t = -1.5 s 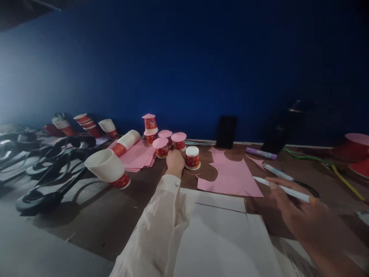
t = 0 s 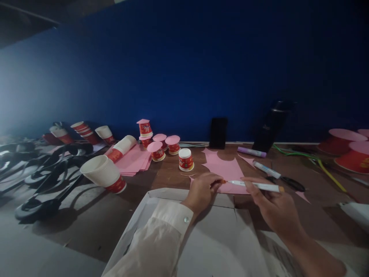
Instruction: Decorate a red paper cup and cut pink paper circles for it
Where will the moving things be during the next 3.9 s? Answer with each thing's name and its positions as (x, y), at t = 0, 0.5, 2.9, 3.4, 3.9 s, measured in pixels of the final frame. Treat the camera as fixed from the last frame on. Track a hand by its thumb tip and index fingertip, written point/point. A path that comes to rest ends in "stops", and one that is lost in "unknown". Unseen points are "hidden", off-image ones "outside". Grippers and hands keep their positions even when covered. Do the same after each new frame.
white marker with orange end: (258, 186) (253, 188) (171, 163) stops
orange marker cap: (223, 182) (223, 183) (168, 172) stops
black-handled scissors: (284, 180) (284, 180) hidden hidden (297, 170)
left hand: (221, 183)/(225, 181) (225, 184)/(228, 183) (196, 171)/(198, 172) (208, 180)/(203, 174) (211, 181)/(211, 181)
right hand: (247, 181)/(241, 182) (239, 183)/(234, 183) unknown

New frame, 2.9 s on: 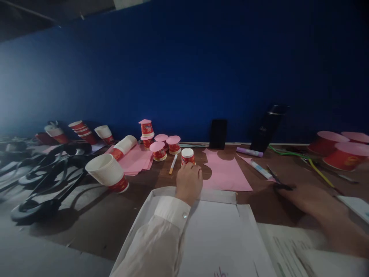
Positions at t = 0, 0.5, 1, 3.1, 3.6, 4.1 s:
pink paper sheet with cutouts: (225, 173) (226, 173) (228, 173) (237, 162) (227, 163) (217, 155)
black-handled scissors: hidden hidden (290, 166) (267, 174) (256, 177) (245, 180)
left hand: (199, 169)/(200, 171) (210, 178)/(205, 173) (213, 179)/(212, 179) (251, 179)/(238, 177) (238, 174)/(232, 182) (221, 160)/(217, 171)

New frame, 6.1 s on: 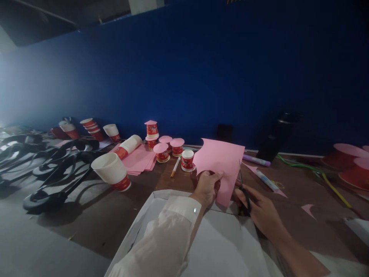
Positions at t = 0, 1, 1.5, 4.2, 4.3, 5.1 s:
right hand: (235, 189)/(231, 185) (236, 189)/(232, 187) (237, 190)/(234, 186) (238, 192)/(235, 192) (238, 192)/(235, 192) (239, 193)/(235, 189)

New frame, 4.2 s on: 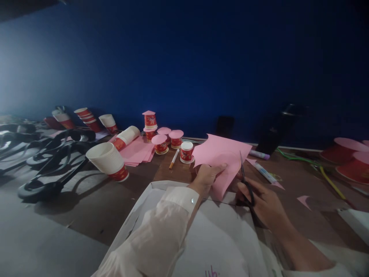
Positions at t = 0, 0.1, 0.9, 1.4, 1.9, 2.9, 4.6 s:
right hand: (237, 183)/(233, 184) (237, 184)/(233, 184) (237, 184)/(234, 181) (237, 184)/(234, 184) (239, 186)/(236, 190) (239, 186)/(239, 193) (238, 185)/(233, 183)

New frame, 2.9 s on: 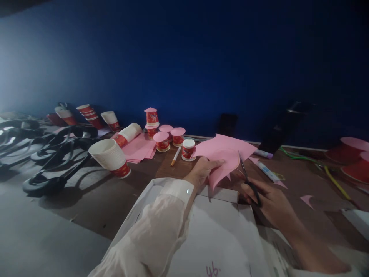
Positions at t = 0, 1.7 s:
right hand: (241, 184)/(241, 191) (240, 183)/(235, 181)

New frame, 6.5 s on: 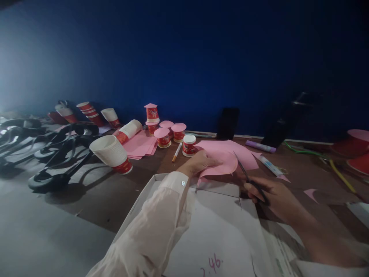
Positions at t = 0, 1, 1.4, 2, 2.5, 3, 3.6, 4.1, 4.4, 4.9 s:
pink paper sheet with cutouts: (225, 156) (228, 159) (229, 159) (229, 159) (228, 159) (229, 159) (228, 159) (227, 159) (227, 159) (245, 150)
black-handled scissors: (248, 181) (248, 180) (249, 180) (249, 181) (250, 180) (249, 181) (250, 181) (249, 182) (250, 179) (260, 173)
right hand: (242, 183)/(237, 181) (242, 183)/(250, 196) (243, 182)/(249, 195) (244, 182)/(253, 198) (244, 183)/(252, 197) (245, 183)/(252, 197) (244, 185)/(250, 198) (243, 189)/(249, 197) (243, 182)/(253, 196) (256, 167)/(259, 185)

